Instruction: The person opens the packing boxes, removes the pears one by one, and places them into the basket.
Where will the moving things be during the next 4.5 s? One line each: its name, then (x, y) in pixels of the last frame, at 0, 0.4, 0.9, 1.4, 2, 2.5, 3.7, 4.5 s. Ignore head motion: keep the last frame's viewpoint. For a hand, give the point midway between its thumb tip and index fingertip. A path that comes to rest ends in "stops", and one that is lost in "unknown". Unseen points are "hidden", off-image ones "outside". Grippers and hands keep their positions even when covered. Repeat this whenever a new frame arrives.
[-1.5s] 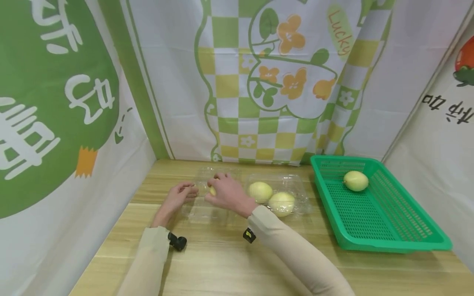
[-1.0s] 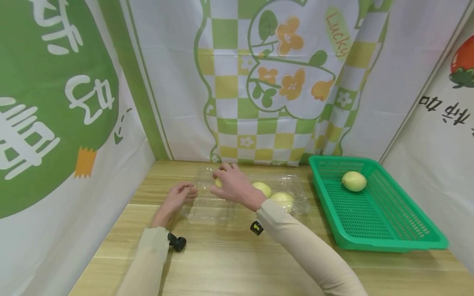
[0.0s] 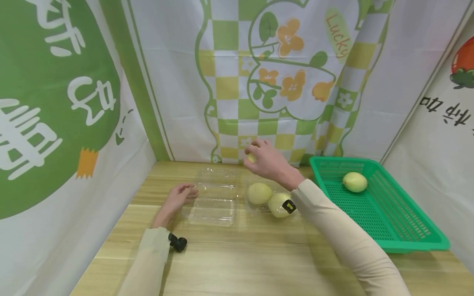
pale yellow pear: (253, 158) (272, 152) (302, 153) (326, 166) (333, 177) (335, 186) (339, 195) (344, 190)
right hand: (238, 157) (257, 152) (285, 150) (308, 158) (314, 170) (315, 179) (315, 182) (312, 172)

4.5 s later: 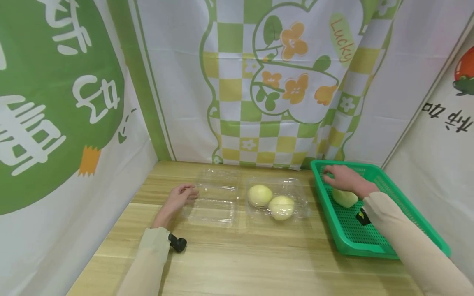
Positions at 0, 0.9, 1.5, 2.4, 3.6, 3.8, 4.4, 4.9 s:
clear plastic clamshell box: (215, 197) (215, 197) (215, 198) (212, 198) (191, 197) stops
left hand: (189, 186) (190, 186) (189, 187) (186, 188) (162, 187) (160, 187) (161, 178) (174, 173)
right hand: (314, 175) (300, 181) (294, 184) (279, 189) (291, 191) stops

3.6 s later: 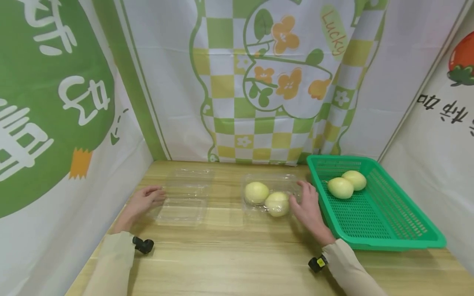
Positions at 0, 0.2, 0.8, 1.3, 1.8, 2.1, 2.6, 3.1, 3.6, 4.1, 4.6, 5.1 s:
clear plastic clamshell box: (273, 195) (273, 195) (273, 195) (273, 195) (273, 195) (273, 195) (273, 195) (266, 195) (257, 196) stops
left hand: (156, 188) (155, 188) (155, 179) (168, 173) (196, 176) (212, 179) (225, 190) (229, 192) (220, 190) (221, 194) (222, 194) (226, 198)
right hand: (287, 188) (287, 188) (288, 189) (287, 190) (286, 191) (285, 192) (285, 190) (283, 192) (274, 195) (267, 201) (266, 211) (263, 210)

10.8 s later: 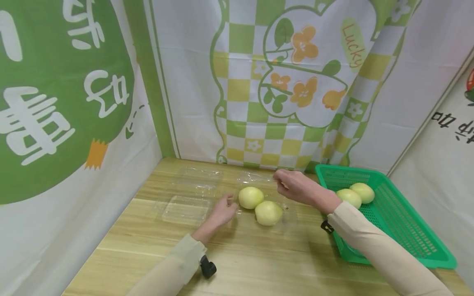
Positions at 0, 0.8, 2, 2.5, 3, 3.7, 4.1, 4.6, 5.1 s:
left hand: (229, 198) (230, 200) (231, 205) (231, 206) (232, 205) (233, 196) (234, 193) (235, 189) (238, 191)
right hand: (272, 182) (274, 162) (280, 152) (277, 164) (280, 168) (278, 161) (274, 166) (266, 170) (246, 188)

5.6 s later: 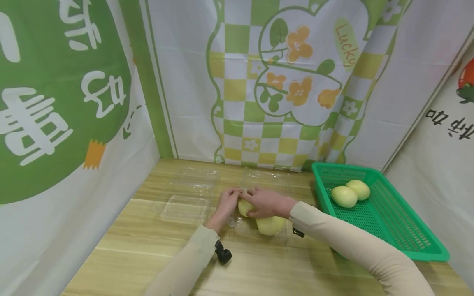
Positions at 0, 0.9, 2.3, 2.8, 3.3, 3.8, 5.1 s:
pale yellow pear: (249, 206) (249, 211) (260, 201) (273, 191) (295, 178) (319, 174) (366, 193)
right hand: (236, 203) (235, 211) (246, 201) (257, 189) (277, 178) (302, 173) (348, 187)

